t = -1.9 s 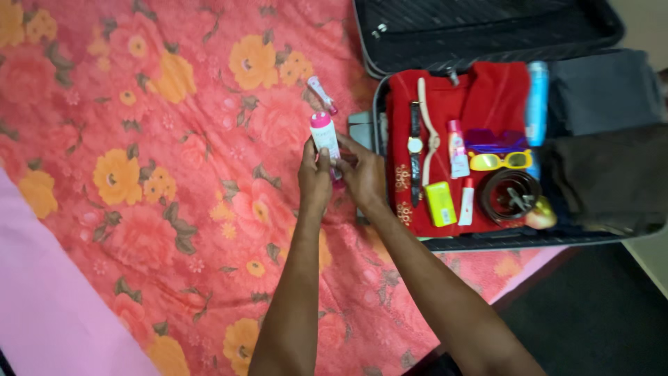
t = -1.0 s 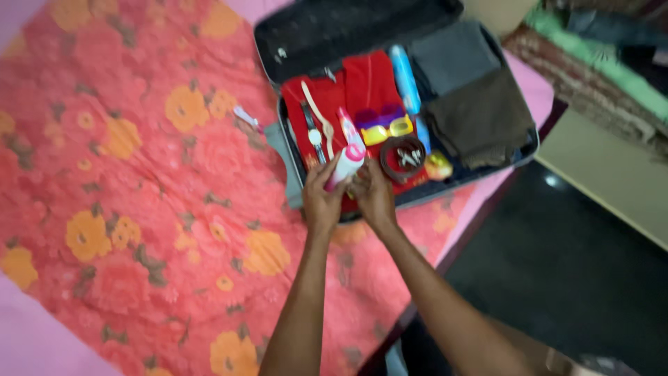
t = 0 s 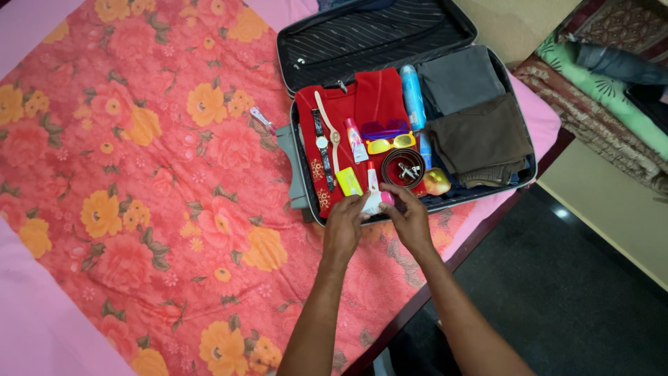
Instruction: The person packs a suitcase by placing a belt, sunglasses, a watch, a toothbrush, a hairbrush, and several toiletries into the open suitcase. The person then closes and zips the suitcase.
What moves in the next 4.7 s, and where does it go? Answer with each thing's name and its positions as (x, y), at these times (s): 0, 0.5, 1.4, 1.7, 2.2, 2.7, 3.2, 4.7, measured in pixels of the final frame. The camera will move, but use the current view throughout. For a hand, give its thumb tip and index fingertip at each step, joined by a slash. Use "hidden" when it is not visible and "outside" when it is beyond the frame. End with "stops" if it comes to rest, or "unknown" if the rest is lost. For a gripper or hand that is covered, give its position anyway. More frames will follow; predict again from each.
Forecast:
white bottle with pink cap: (371, 203) (377, 212) (372, 210) (369, 211) (366, 210) (365, 206) (331, 204) (327, 198)
left hand: (360, 214)/(369, 191) (372, 226)/(375, 199) (364, 218)/(369, 207) (371, 226)/(370, 209) (368, 222)/(368, 207) (368, 219)/(353, 201) (341, 215)/(327, 201) (325, 206)/(328, 180)
right hand: (382, 206)/(383, 187) (393, 213)/(392, 199) (388, 216)/(389, 205) (388, 215)/(388, 209) (381, 215)/(381, 202) (370, 215)/(374, 193) (338, 212)/(329, 198) (351, 191)/(337, 173)

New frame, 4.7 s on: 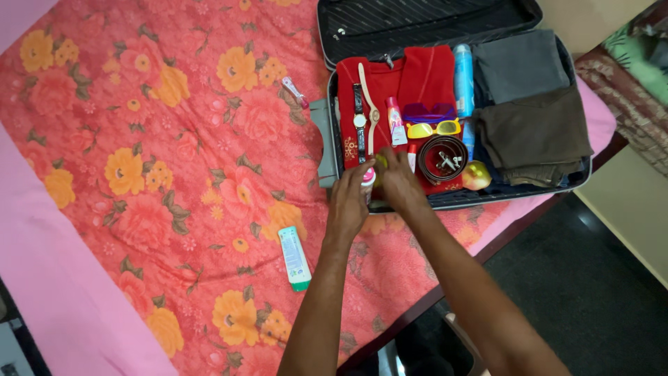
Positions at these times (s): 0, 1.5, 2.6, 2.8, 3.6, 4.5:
white bottle with pink cap: (367, 179) (365, 203) hidden hidden hidden hidden
yellow soap box: (381, 162) (386, 147) stops
left hand: (363, 187)/(372, 160) (365, 213)/(375, 191) (375, 188)/(369, 162) (379, 189)/(370, 160) (380, 179)/(373, 152) (359, 194)/(358, 165)
right hand: (387, 175)/(375, 154) (377, 186)/(370, 170) (383, 180)/(375, 151) (382, 180)/(376, 150) (384, 172)/(381, 142) (365, 191)/(366, 161)

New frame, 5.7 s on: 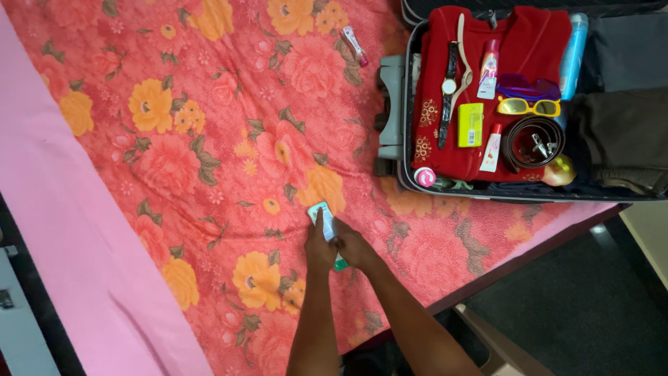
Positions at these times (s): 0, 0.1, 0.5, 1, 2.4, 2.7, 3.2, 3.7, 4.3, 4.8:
white bottle with green cap: (328, 232) (331, 236) (362, 228) (496, 200) (467, 190) (464, 188) (452, 180) (462, 185) stops
left hand: (333, 240)/(319, 212) (333, 238)/(322, 212) (356, 212)/(356, 195) (461, 182)/(465, 165) (441, 158)/(449, 162) (439, 157)/(450, 162) (446, 179)/(449, 161) (453, 181)/(458, 170) (448, 185)/(447, 175) (448, 176)/(448, 175)
right hand: (337, 241)/(333, 227) (337, 236)/(334, 224) (364, 245)/(361, 213) (481, 229)/(502, 186) (471, 200)/(479, 180) (464, 197)/(478, 180) (453, 191)/(463, 169) (471, 185)/(469, 177) (462, 186)/(471, 187) (466, 183)/(478, 181)

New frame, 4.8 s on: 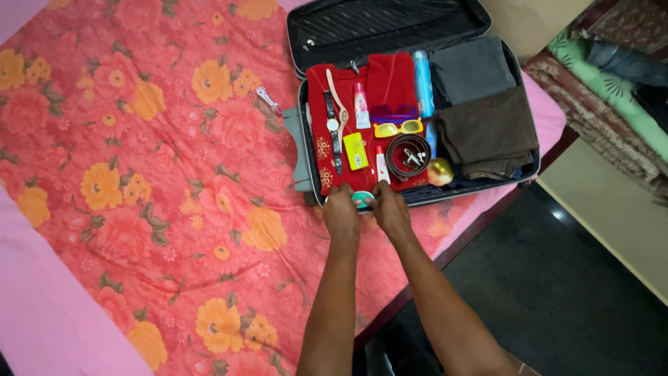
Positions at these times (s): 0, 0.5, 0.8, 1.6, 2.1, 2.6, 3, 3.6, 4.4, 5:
small white tube with magenta cap: (268, 100) (268, 100) (268, 100) (268, 100) (268, 100) (268, 100) (273, 116) (302, 132) (368, 166) (440, 154)
left hand: (350, 197)/(350, 196) (359, 200)/(350, 194) (361, 199)/(355, 189) (304, 180)/(298, 156) (272, 150)/(267, 129) (263, 146)/(261, 128) (273, 148)/(264, 131) (256, 164)/(256, 143) (366, 165)/(364, 158) (440, 144)/(432, 137)
right hand: (367, 200)/(377, 196) (367, 199)/(377, 197) (370, 200)/(372, 189) (307, 180)/(305, 155) (275, 150)/(273, 129) (265, 131)/(268, 125) (278, 143)/(279, 136) (263, 158)/(261, 155) (367, 182)/(376, 149) (438, 176)/(450, 139)

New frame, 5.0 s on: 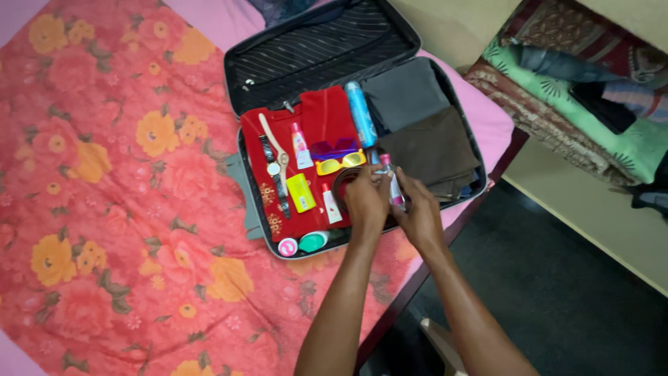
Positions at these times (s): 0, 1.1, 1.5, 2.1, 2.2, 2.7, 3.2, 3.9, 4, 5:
small white tube with magenta cap: (392, 182) (382, 155) (381, 155) (379, 154) (379, 152) (382, 163) stops
left hand: (390, 171)/(381, 163) (377, 162)/(375, 165) (384, 170)/(378, 162) (382, 172)/(379, 158) (382, 173)/(379, 159) (379, 192)/(367, 164) (382, 203)/(368, 170) (386, 199)/(371, 168) (385, 196)/(374, 166) (300, 82)/(276, 68)
right hand: (394, 205)/(398, 166) (392, 189)/(382, 161) (392, 188)/(385, 168) (391, 184)/(385, 166) (394, 188)/(389, 169) (386, 198)/(382, 172) (384, 208)/(386, 182) (391, 207)/(391, 181) (390, 206)/(391, 177) (399, 62)/(397, 41)

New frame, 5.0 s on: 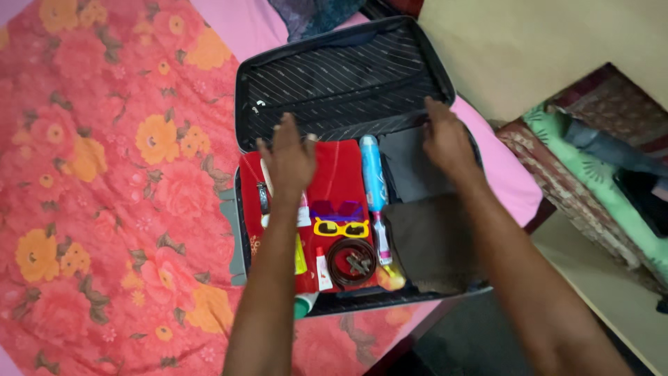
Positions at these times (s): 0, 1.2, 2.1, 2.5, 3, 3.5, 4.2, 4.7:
left hand: (311, 136)/(286, 114) (240, 124)/(246, 124) (302, 199)/(287, 173) (304, 201)/(288, 173) (294, 199)/(274, 173) (300, 249)/(277, 222) (308, 282)/(285, 255) (312, 260)/(288, 233)
right hand: (429, 127)/(430, 102) (432, 105)/(441, 82) (332, 203)/(335, 169) (334, 204)/(337, 171) (393, 186)/(404, 156) (417, 247)/(426, 214) (435, 273)/(442, 244) (418, 246)/(434, 211)

